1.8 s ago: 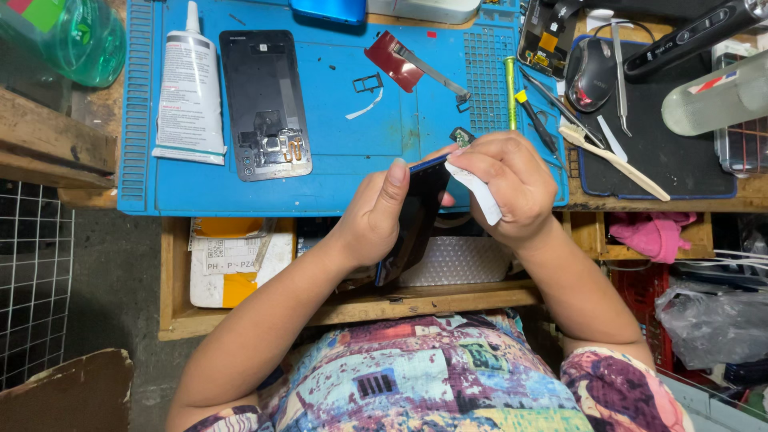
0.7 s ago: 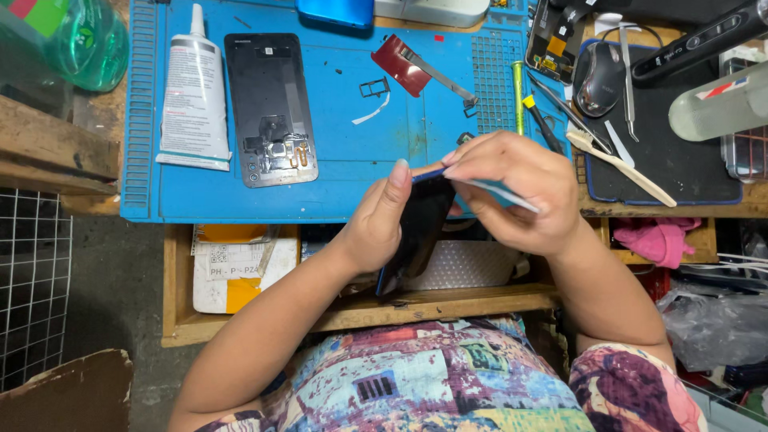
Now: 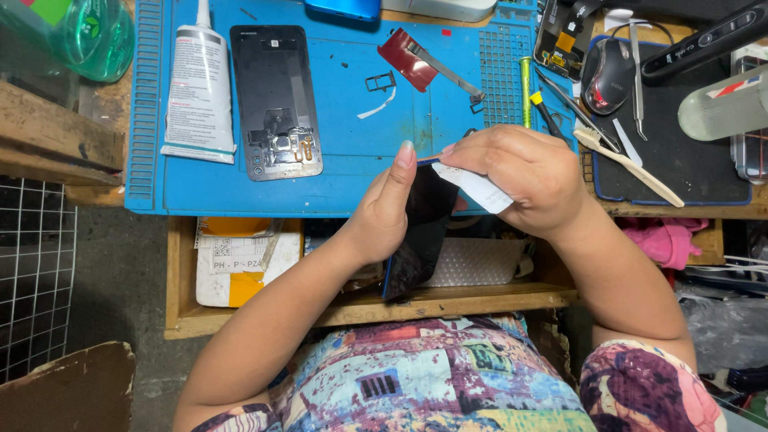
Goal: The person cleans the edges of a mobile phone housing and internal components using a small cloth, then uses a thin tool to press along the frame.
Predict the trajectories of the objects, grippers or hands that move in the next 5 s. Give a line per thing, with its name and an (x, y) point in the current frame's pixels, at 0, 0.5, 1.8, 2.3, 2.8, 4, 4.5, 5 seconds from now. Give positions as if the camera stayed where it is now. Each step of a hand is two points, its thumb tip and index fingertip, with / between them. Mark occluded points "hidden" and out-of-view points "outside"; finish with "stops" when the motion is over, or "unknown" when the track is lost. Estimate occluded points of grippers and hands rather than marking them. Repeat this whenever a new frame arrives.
blue phone housing with black screen: (421, 230) (420, 232) (418, 235) (419, 237) (420, 220) (446, 166) (434, 157) (444, 214)
small white card-like wipe: (474, 188) (457, 190) (458, 199) (449, 205) (557, 172) (573, 237) (456, 257) hidden
left hand: (402, 148)/(464, 169) (415, 152)/(454, 181) (404, 147)/(455, 160) (403, 149)/(453, 163) (374, 130)/(463, 141) (431, 177)/(434, 154) (422, 165)/(423, 141) (446, 244)/(458, 263)
right hand: (447, 190)/(448, 156) (452, 182)/(447, 154) (435, 181)/(438, 156) (440, 181)/(438, 158) (506, 164)/(509, 156) (538, 217)/(562, 198) (460, 267)/(446, 235) (507, 244)/(517, 240)

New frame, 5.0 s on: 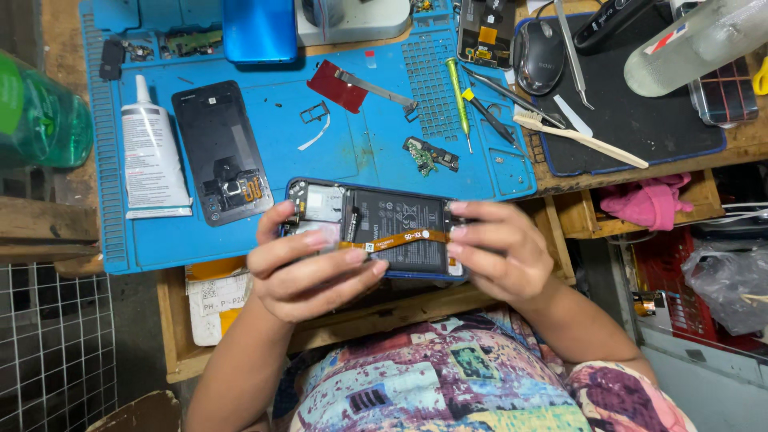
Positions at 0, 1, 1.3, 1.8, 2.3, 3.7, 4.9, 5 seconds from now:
blue phone housing with black screen: (374, 230) (329, 217) (329, 206) (332, 190) (321, 190) (314, 178) stops
left hand: (383, 258)/(380, 278) (376, 289)/(359, 149) (376, 273)/(362, 148) (374, 235)/(354, 144) (364, 208)/(359, 162) (347, 192)/(356, 164) (343, 191)/(357, 169) (340, 191)/(357, 167)
right hand: (453, 245)/(452, 241) (417, 257)/(411, 245) (411, 251)/(407, 239) (407, 232)/(408, 210) (392, 212)/(392, 196) (401, 203)/(386, 200) (396, 207)/(385, 199) (395, 208)/(384, 201)

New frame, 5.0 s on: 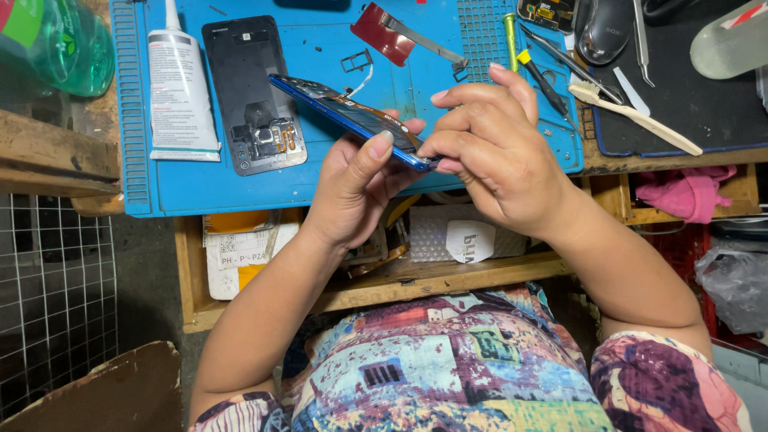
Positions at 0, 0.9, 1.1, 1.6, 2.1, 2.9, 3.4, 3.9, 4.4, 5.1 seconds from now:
blue phone housing with black screen: (354, 120) (351, 129) (353, 129) (363, 115) (441, 198) (421, 225) (418, 224) (428, 222) (430, 235) (445, 261)
small white card-like wipe: (470, 240) (470, 240) (470, 240) (470, 240) (470, 240) (468, 241) (498, 253) (512, 180) (489, 229) (519, 250)
left hand: (380, 138)/(396, 116) (395, 148)/(391, 122) (396, 148)/(393, 124) (419, 160)/(386, 119) (274, 307)/(281, 294) (426, 198)/(464, 158) (428, 187)/(460, 158) (443, 198)/(470, 163) (439, 218)/(470, 164) (434, 210)/(485, 200)
right hand: (438, 163)/(429, 152) (447, 164)/(435, 157) (445, 159)/(434, 155) (434, 182)/(445, 157) (526, 176)/(519, 168) (478, 253)/(474, 213) (515, 260)/(504, 248) (504, 188)/(505, 179) (468, 223)/(482, 205) (480, 245)/(502, 223)

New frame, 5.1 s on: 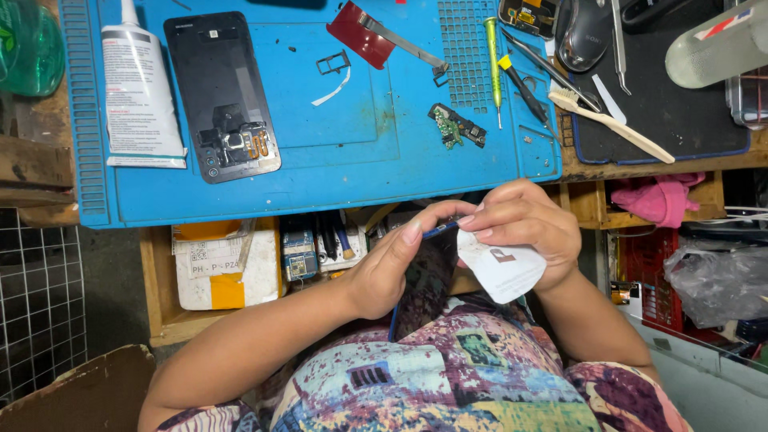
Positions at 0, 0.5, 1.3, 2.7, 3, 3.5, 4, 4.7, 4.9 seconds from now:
small white card-like wipe: (500, 264) (479, 232) (474, 242) (453, 203) stops
thin pointed metal tool: (547, 67) (547, 67) (547, 67) (547, 67) (542, 67) (545, 124) (549, 189) stops
left hand: (414, 225)/(467, 211) (412, 207)/(461, 213) (412, 210)/(460, 215) (395, 195)/(454, 212) (398, 193)/(455, 213) (397, 196)/(454, 212) (401, 205)/(456, 215) (404, 209)/(456, 216) (408, 213)/(455, 218)
right hand: (461, 258)/(484, 236) (450, 234)/(458, 216) (442, 252)/(455, 221) (523, 228)/(525, 214) (567, 78)/(566, 52) (553, 120)/(528, 99) (455, 233)/(439, 209) (451, 230)/(438, 209) (458, 230)/(438, 213)

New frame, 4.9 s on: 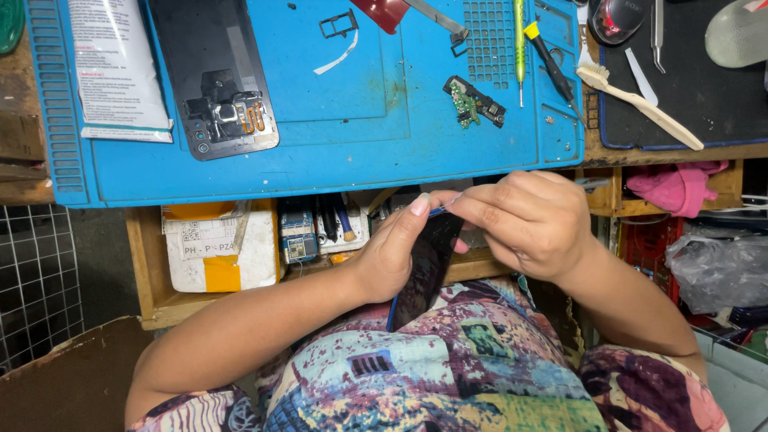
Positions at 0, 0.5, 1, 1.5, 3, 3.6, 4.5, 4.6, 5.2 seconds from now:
blue phone housing with black screen: (426, 266) (429, 273) (430, 268) (433, 267) (433, 271) (435, 270) (435, 271) (435, 272) (440, 276)
thin pointed metal tool: (588, 182) (590, 159) (590, 174) (597, 208) (593, 211) (593, 213) (598, 219) (598, 215) (573, 170)
left hand: (420, 199)/(470, 204) (431, 214)/(470, 212) (429, 216)/(473, 217) (430, 225)/(470, 219) (432, 227)/(469, 220) (433, 225)/(469, 219) (433, 223)/(469, 222) (434, 224)/(469, 221) (441, 230)/(478, 236)
right hand: (474, 219)/(455, 201) (482, 229)/(454, 215) (490, 220)/(463, 212) (476, 243)/(468, 227) (472, 255)/(455, 230) (464, 247)/(458, 224) (463, 249)/(456, 230) (465, 249)/(455, 229) (472, 262)/(458, 239)

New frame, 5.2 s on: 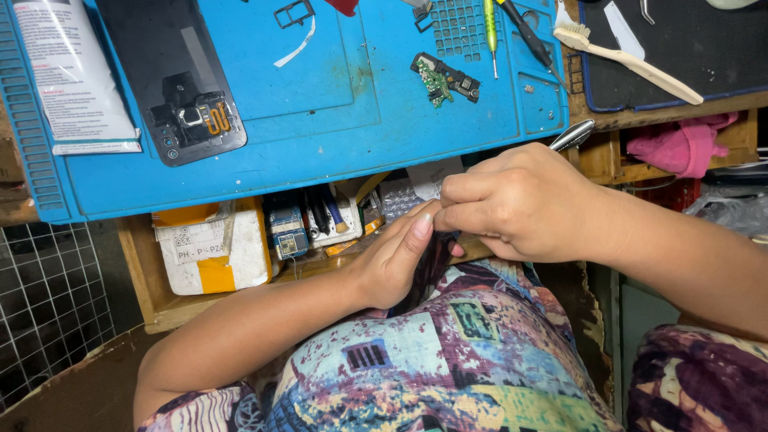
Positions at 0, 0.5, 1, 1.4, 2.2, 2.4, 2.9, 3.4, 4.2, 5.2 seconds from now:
thin pointed metal tool: (564, 142) (589, 171) (577, 196) (558, 198) (553, 204) (550, 206) (558, 191) (543, 151) (528, 134) hidden
left hand: (424, 217)/(471, 219) (418, 214)/(470, 211) (405, 220)/(464, 200) (395, 228)/(451, 202) (398, 241)/(459, 208) (398, 240)/(459, 210) (401, 246)/(459, 216) (403, 243)/(462, 227) (401, 240)/(455, 207) (386, 239)/(455, 205)
right hand: (464, 248)/(446, 225) (458, 245)/(441, 218) (461, 226)/(451, 215) (454, 232)/(441, 215) (445, 245)/(439, 223) (446, 250)/(437, 227) (447, 256)/(434, 229) (455, 253)/(433, 233) (458, 235)/(430, 234) (495, 219)/(477, 205)

